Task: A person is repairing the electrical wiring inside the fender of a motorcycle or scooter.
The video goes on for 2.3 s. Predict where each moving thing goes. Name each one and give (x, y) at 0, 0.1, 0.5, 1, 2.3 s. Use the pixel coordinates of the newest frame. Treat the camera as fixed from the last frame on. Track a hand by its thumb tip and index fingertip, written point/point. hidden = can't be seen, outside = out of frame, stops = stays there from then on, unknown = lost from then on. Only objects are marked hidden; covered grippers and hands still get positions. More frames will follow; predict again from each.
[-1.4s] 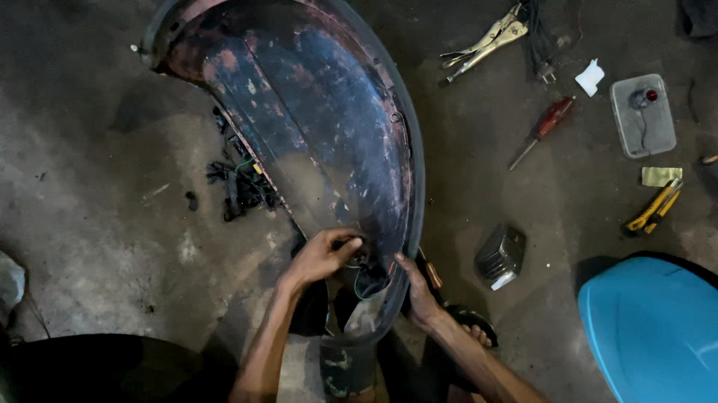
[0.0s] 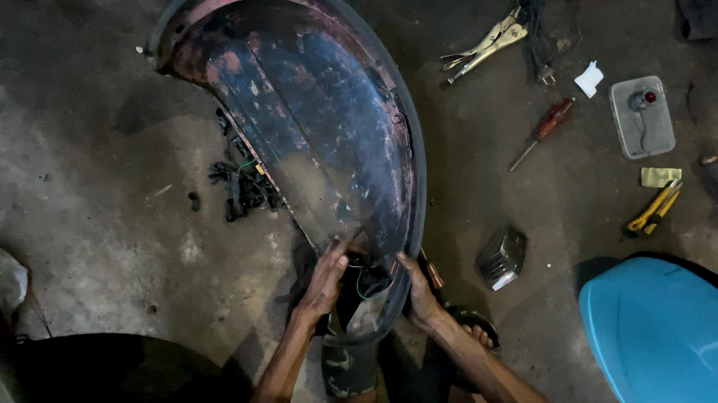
left hand: (347, 255)/(358, 229) (347, 254)/(360, 227) (346, 255)/(361, 228) (345, 251)/(360, 223) (365, 254)/(361, 235)
right hand: (403, 263)/(394, 262) (400, 251)/(384, 254) (401, 251)/(388, 252) (399, 248)/(388, 249) (414, 271)/(424, 275)

